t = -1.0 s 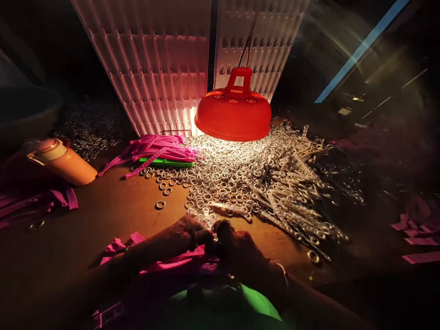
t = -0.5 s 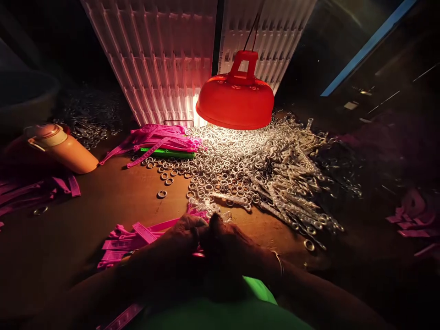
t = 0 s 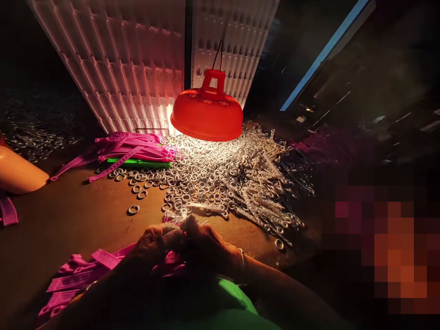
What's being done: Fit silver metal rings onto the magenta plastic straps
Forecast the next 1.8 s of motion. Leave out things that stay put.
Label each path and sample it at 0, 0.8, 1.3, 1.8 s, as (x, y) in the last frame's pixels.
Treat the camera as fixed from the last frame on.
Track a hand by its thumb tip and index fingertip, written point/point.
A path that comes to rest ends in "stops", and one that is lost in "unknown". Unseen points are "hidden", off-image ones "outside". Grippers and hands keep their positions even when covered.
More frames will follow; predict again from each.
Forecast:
magenta plastic strap: (172, 258) (165, 261) (170, 247) (175, 270)
left hand: (182, 232)/(181, 246) (177, 235)/(180, 249) (179, 226)/(174, 241) unknown
right hand: (176, 248)/(180, 236) (181, 250)/(180, 245) (180, 245)/(177, 233) (187, 290)/(181, 269)

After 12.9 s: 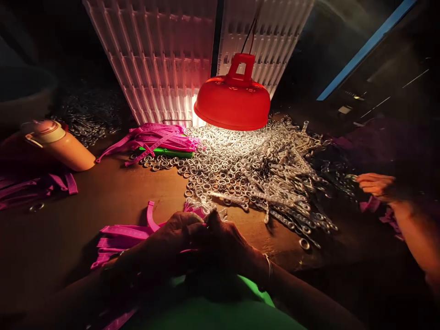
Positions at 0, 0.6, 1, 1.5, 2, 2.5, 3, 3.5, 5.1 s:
magenta plastic strap: (196, 243) (194, 239) (195, 244) (187, 249) (191, 223) hidden hidden hidden hidden
long silvery strip: (228, 199) (228, 199) (228, 199) (228, 199) (228, 199) (227, 198) (228, 197) (252, 190) hidden
left hand: (208, 228)/(207, 240) (209, 224)/(206, 237) (209, 225)/(208, 236) (205, 226)/(193, 239) (189, 211)/(177, 224) (155, 205)/(154, 210) (164, 142)/(164, 135) (163, 145)/(167, 139) unknown
right hand: (200, 237)/(203, 231) (202, 236)/(198, 225) (202, 236)/(200, 229) (203, 238)/(200, 228) (209, 224)/(207, 223) (242, 211)/(234, 201) (244, 204)/(242, 186) (276, 189)/(270, 174) (223, 147)/(220, 147)

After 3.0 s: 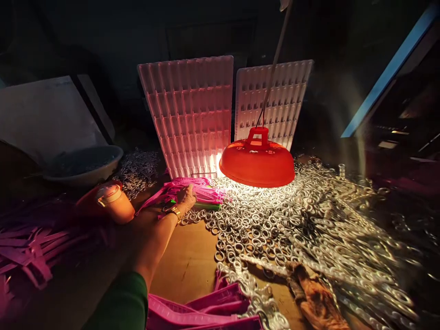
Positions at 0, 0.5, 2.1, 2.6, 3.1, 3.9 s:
magenta plastic strap: (180, 191) (183, 191) hidden (219, 256) (219, 253) (210, 254)
silver metal ring: hidden hidden (254, 194) (244, 216) (230, 248) (229, 237)
long silvery strip: (269, 267) (300, 260) hidden hidden hidden hidden
right hand: (295, 281)/(285, 252) (335, 262)/(319, 237) (252, 200)/(249, 200) unknown

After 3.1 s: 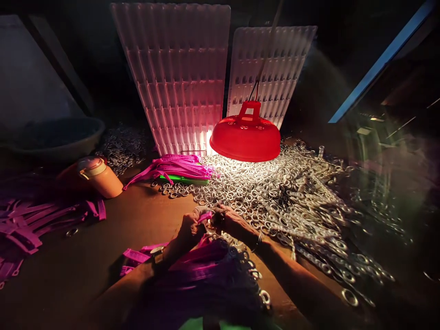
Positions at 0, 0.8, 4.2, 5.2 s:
magenta plastic strap: (204, 218) (196, 220) (216, 314) hidden
silver metal ring: (214, 214) (213, 205) hidden hidden
pile of loose silver rings: (244, 191) (244, 191) (244, 191) (235, 198)
left hand: (209, 222)/(215, 218) (200, 203)/(200, 213) (214, 266)/(212, 273) (199, 193)/(189, 187)
right hand: (214, 208)/(216, 213) (222, 194)/(224, 197) (229, 225)/(225, 222) unknown

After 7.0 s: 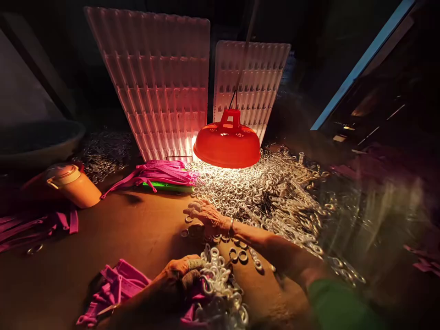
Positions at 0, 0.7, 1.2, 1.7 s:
bundle of magenta straps with rings: (172, 293) (156, 327) (167, 300) (159, 304)
pile of loose silver rings: (234, 197) (235, 198) (240, 191) (238, 196)
left hand: (204, 268)/(214, 276) (205, 286)/(215, 283) (203, 266)/(211, 262) (202, 267)/(209, 258)
right hand: (194, 226)/(187, 212) (192, 246)/(180, 234) (218, 188)/(212, 182) (231, 249)/(220, 233)

